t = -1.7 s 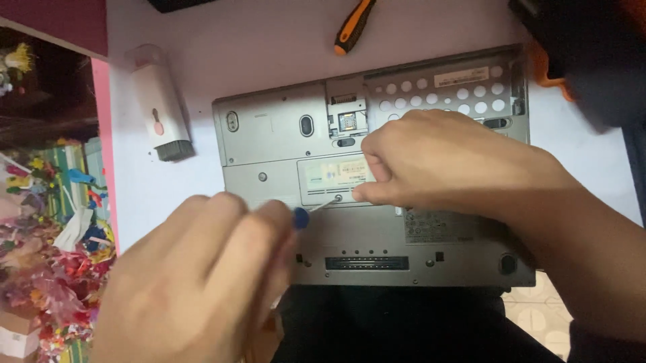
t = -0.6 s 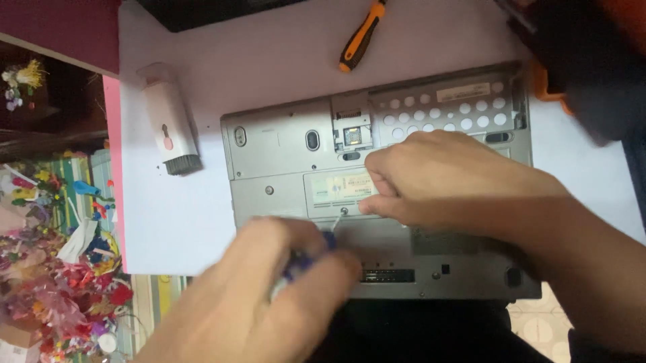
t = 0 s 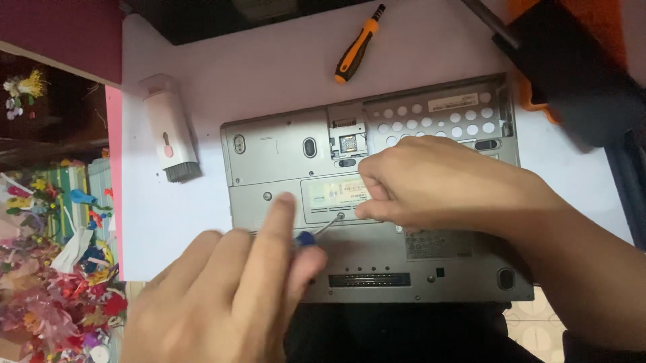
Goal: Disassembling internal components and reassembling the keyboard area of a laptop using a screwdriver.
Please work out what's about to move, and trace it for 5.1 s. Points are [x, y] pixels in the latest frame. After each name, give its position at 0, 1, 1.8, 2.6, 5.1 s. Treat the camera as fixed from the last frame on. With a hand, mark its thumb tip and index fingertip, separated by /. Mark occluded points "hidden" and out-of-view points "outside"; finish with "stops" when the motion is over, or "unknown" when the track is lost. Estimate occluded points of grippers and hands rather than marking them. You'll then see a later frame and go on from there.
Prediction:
blue-handled screwdriver: [304, 240] [305, 261] [302, 258] [142, 249] [195, 176]
left hand: [322, 248]/[282, 196] [346, 349]/[368, 275] [322, 272]/[283, 303] [142, 263]/[138, 247] unknown
right hand: [360, 215]/[397, 213] [358, 220]/[390, 219] [361, 223]/[396, 222] [365, 244]/[368, 181] [603, 111]/outside

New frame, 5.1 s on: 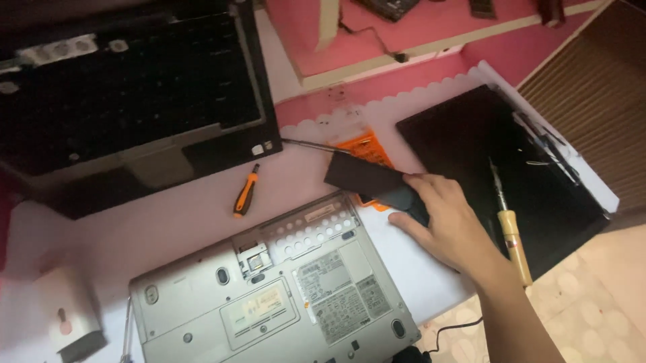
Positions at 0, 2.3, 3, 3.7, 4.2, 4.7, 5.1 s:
grey laptop base with labelled underside: [271, 302] hidden hidden [472, 197] [475, 174] [489, 174] [481, 165]
yellow-handled soldering iron: [508, 222] [547, 216] outside outside outside [543, 221] [505, 167]
right hand: [393, 215]/[406, 180] [507, 234]/[524, 229] outside/[630, 264] [619, 274]/[619, 272] [611, 240]/[611, 240] [532, 228]/[540, 203] [491, 167]/[503, 181]

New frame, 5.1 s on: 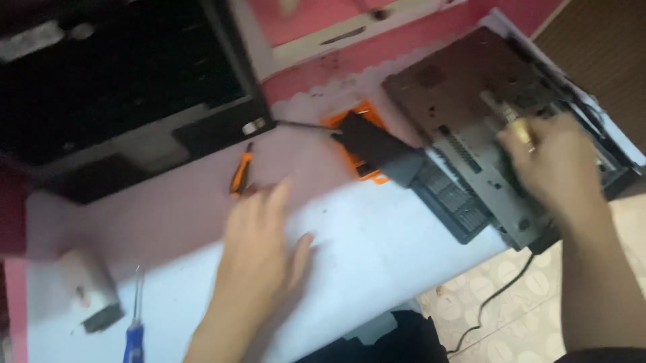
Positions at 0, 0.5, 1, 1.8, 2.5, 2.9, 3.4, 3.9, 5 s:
yellow-handled soldering iron: [520, 131] [504, 126] [489, 121] [529, 176] [535, 194] [537, 190] [562, 153] [546, 110] [579, 143]
left hand: [311, 236]/[287, 180] [119, 267]/[96, 254] [46, 131]/outside [123, 182]/[96, 158] [564, 217]/[534, 244] [548, 189]/[522, 203] [563, 167]/[534, 191] [556, 288]/[550, 280] [381, 282]/[382, 260]
right hand: [505, 132]/[519, 148] [489, 121]/[497, 103] [484, 152]/[486, 122] [521, 178]/[554, 147] [629, 162]/[614, 158] [613, 164]/[613, 156] [576, 210]/[573, 198] [581, 151]/[579, 134] [626, 185]/[644, 166]

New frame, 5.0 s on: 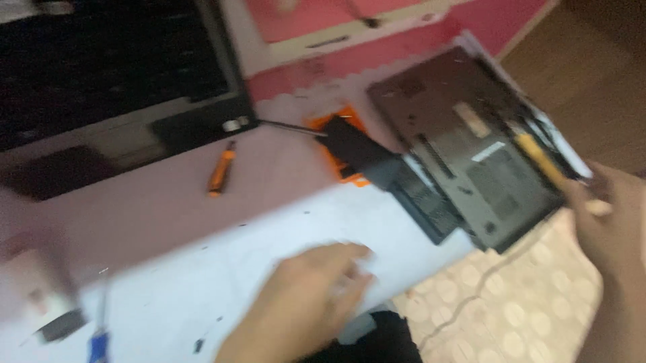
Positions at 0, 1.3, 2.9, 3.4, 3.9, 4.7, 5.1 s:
black laptop base with keyboard: [111, 71] [90, 101] hidden [334, 292] [330, 303] [307, 310] [300, 298]
left hand: [370, 283]/[370, 261] outside outside outside/[168, 343] [173, 358]/[178, 341] [127, 295]/[145, 266] [320, 115]/[330, 119]
right hand: [567, 183]/[580, 167] [168, 86]/[184, 48] unknown

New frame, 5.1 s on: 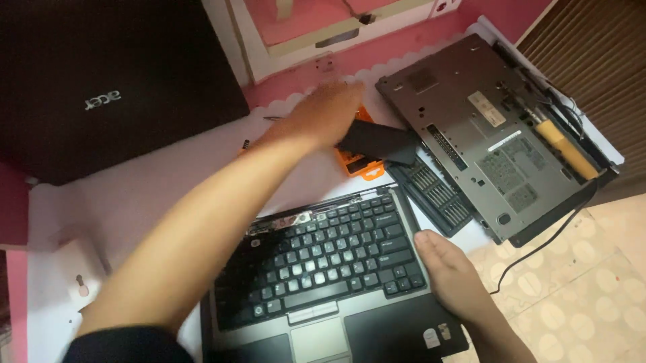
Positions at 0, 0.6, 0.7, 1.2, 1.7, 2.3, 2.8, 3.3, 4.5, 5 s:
blue-handled screwdriver: [139, 323] [139, 323] [139, 323] [139, 323] [136, 332] outside [118, 340] [114, 337] [113, 335] [108, 321]
black laptop base with keyboard: [323, 287] [304, 275] [299, 274] [274, 283] [267, 304] stops
left hand: [340, 110]/[350, 113] [336, 75]/[343, 75] [329, 71]/[332, 75] [120, 245]/[123, 239] outside outside outside outside outside [67, 361]/[55, 346]
right hand: [418, 234]/[400, 255] [377, 258]/[392, 218] [372, 258]/[394, 210] [346, 248]/[361, 198] [346, 276]/[354, 227] [327, 311]/[329, 257] [330, 308]/[330, 257] stops

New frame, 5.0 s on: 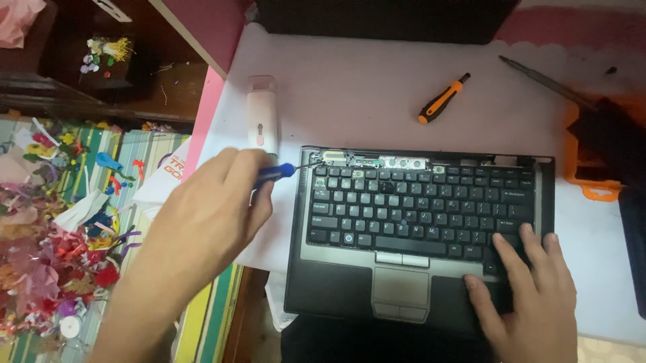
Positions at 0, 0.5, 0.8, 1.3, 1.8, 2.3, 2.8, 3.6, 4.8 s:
blue-handled screwdriver: [281, 171] [310, 138] [325, 149] [315, 130] [307, 149] [295, 139] [281, 129] [296, 126] [254, 141]
left hand: [267, 189]/[262, 171] [307, 134]/[289, 126] [359, 110]/[293, 120] [336, 123]/[294, 110] [324, 101]/[303, 86] [342, 117]/[305, 89] [281, 127]/[292, 120] [305, 128]/[290, 113] [263, 114]/[223, 112]
right hand: [471, 285]/[500, 238] [471, 285]/[500, 243] [472, 286]/[500, 243] [473, 285]/[501, 243] [355, 188]/[362, 156] [326, 148]/[310, 158] [307, 148]/[302, 150] [320, 155]/[318, 156] [326, 166]/[333, 165]

